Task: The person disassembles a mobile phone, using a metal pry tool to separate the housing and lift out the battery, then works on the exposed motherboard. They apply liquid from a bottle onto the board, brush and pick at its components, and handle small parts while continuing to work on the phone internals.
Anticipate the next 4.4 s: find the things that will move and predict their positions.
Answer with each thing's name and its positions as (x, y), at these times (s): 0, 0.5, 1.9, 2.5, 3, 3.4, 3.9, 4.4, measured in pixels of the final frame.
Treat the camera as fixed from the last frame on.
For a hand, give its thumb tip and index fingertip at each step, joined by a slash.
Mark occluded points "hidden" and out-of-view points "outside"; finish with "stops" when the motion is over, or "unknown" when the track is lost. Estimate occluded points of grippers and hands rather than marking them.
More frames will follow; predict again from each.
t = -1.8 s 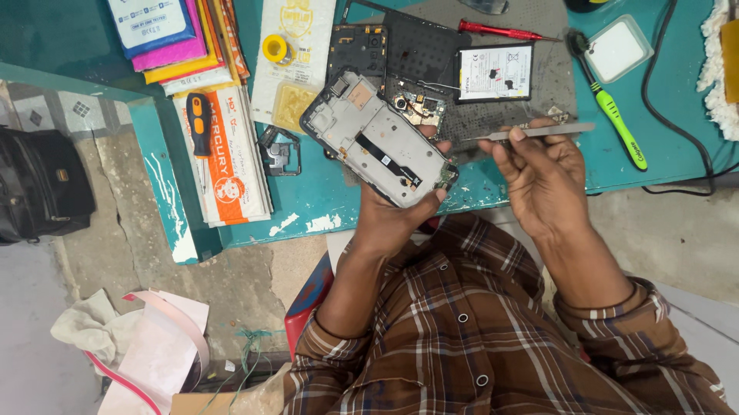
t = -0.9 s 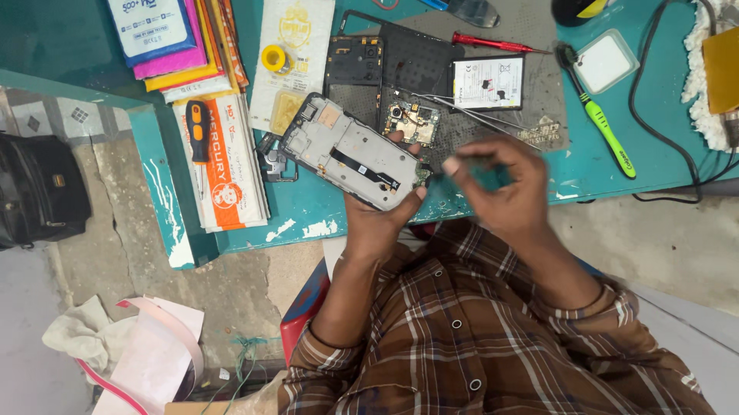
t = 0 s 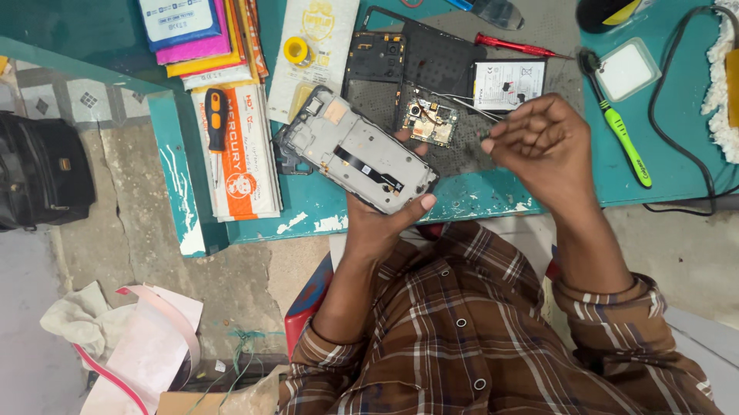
grey phone display frame: (358, 150) (381, 160) (412, 83) (347, 56) stops
small green charging board: (496, 163) (545, 149) hidden (485, 115) (480, 101) stops
phone motherboard: (430, 120) (430, 120) (430, 120) (430, 120) (429, 128) (452, 116) (470, 126) (460, 140)
left hand: (432, 198)/(392, 135) (434, 213)/(422, 153) (394, 206)/(368, 174) (395, 213)/(374, 184) (396, 212)/(376, 183) (400, 210)/(379, 181) (411, 188)/(413, 162) (431, 158)/(427, 140)
right hand: (490, 144)/(511, 120) (512, 144)/(528, 125) (447, 126)/(451, 97) (449, 125)/(457, 94) (446, 156)/(461, 123) (475, 127)/(476, 124) (490, 137)/(489, 128) (485, 159)/(507, 128)

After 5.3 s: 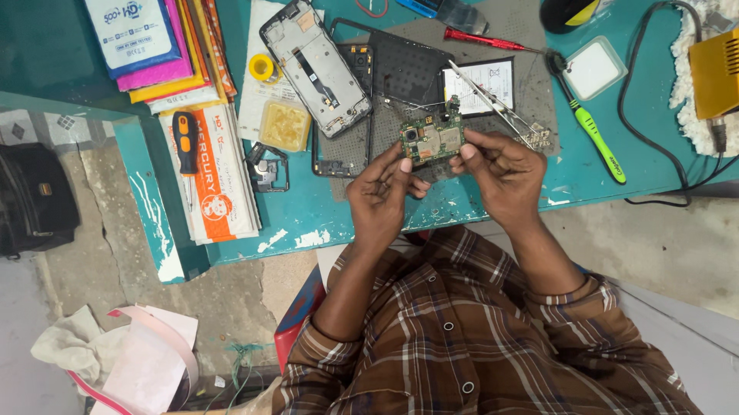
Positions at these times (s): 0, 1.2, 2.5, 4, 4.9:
phone motherboard: (433, 142) (441, 140) (444, 137) (445, 134) (451, 136)
left hand: (406, 166)/(402, 141) (411, 158)/(409, 142) (414, 150)/(411, 138) (417, 145)/(412, 138) (424, 135)/(418, 121)

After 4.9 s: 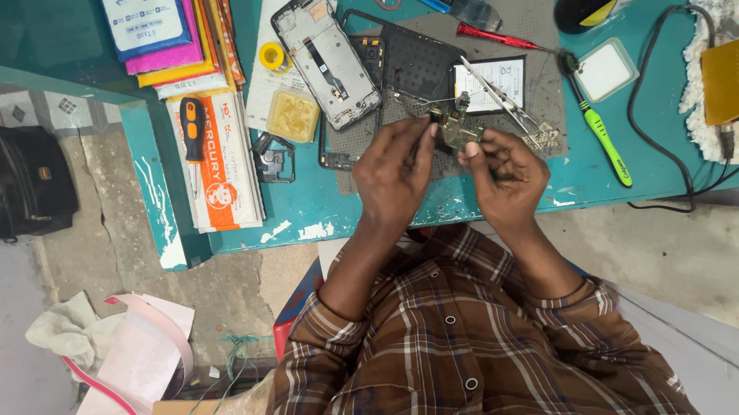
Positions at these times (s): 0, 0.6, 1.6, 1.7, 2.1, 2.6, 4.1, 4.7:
phone motherboard: (457, 134) (455, 137) (448, 133) (446, 134) (423, 142) (421, 135) (401, 101) (426, 136)
small camera module: hidden hidden hidden hidden (434, 171) hidden (431, 123) hidden
left hand: (431, 131)/(425, 117) (433, 136)/(430, 122) (420, 134)/(415, 124) (414, 134)/(410, 120) (413, 156)/(404, 124) (398, 143)/(399, 119) (381, 118)/(372, 91) (385, 134)/(401, 104)
right hand: (473, 148)/(482, 131) (465, 151)/(470, 136) (466, 147)/(471, 132) (467, 147)/(472, 131) (452, 168)/(450, 156) (447, 161)/(458, 148) (452, 137)/(457, 126) (461, 147)/(464, 136)

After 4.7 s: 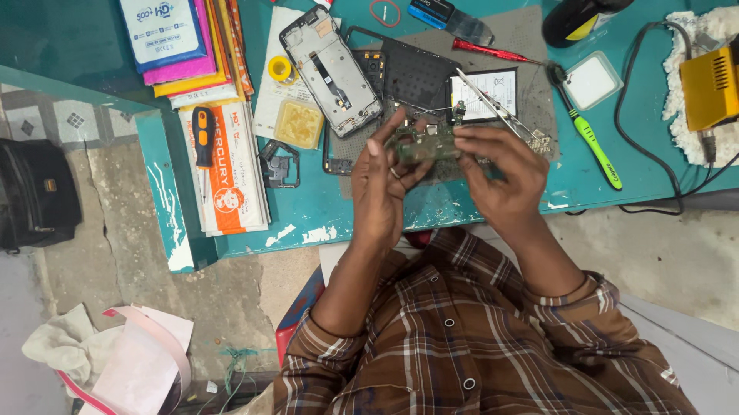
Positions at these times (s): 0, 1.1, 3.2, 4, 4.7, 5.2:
phone motherboard: (425, 144) (432, 149) (405, 155) (422, 146) (420, 129) (422, 129)
clear spray bottle: hidden hidden outside (551, 165) (550, 154) (548, 153)
left hand: (386, 142)/(400, 115) (419, 152)/(420, 119) (375, 180)/(399, 122) (392, 170)/(414, 109) (388, 153)/(410, 88) (390, 154)/(411, 93)
right hand: (458, 154)/(461, 143) (451, 175)/(476, 132) outside (506, 158)/(603, 134) (505, 150)/(604, 106) (503, 149)/(598, 106)

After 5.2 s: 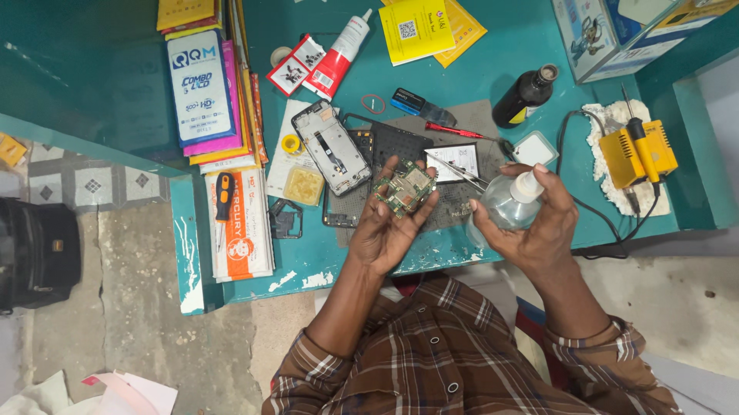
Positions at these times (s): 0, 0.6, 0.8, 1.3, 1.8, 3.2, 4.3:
phone motherboard: (406, 188) (409, 179) (415, 171) (424, 172) (425, 170) (424, 179) (406, 198)
clear spray bottle: (508, 205) (502, 203) (495, 196) (487, 232) (488, 236) (493, 235) (547, 89)
left hand: (380, 208)/(397, 159) (387, 199)/(399, 150) (402, 194)/(403, 143) (420, 196)/(411, 144) (427, 192)/(412, 148) (427, 207)/(413, 155) (390, 215)/(395, 174)
right hand: (474, 203)/(537, 168) (465, 208)/(529, 161) (466, 210)/(503, 142) (471, 249)/(442, 180) (471, 253)/(440, 188) (467, 253)/(433, 182) (553, 133)/(605, 50)

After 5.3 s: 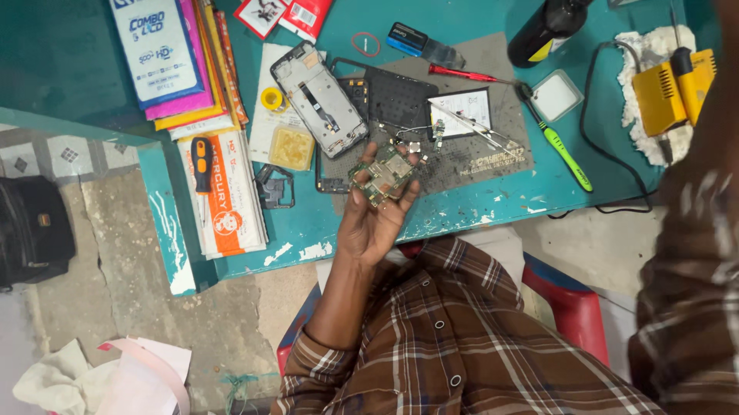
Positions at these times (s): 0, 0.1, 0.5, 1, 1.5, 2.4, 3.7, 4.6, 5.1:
phone motherboard: (385, 175) (394, 175) (408, 180) (412, 168) (413, 176) (389, 170) (386, 184) (395, 193) (401, 189)
green and black toothbrush: (555, 141) (555, 141) (550, 137) (454, 195) (438, 197) (436, 217) (469, 208) (439, 209) (429, 209)
left hand: (354, 193)/(375, 145) (362, 189)/(385, 143) (383, 202)/(402, 146) (399, 193)/(400, 136) (397, 201)/(405, 143) (361, 190)/(380, 138) (376, 216)/(389, 154) (390, 221)/(397, 153) (395, 219)/(401, 152)

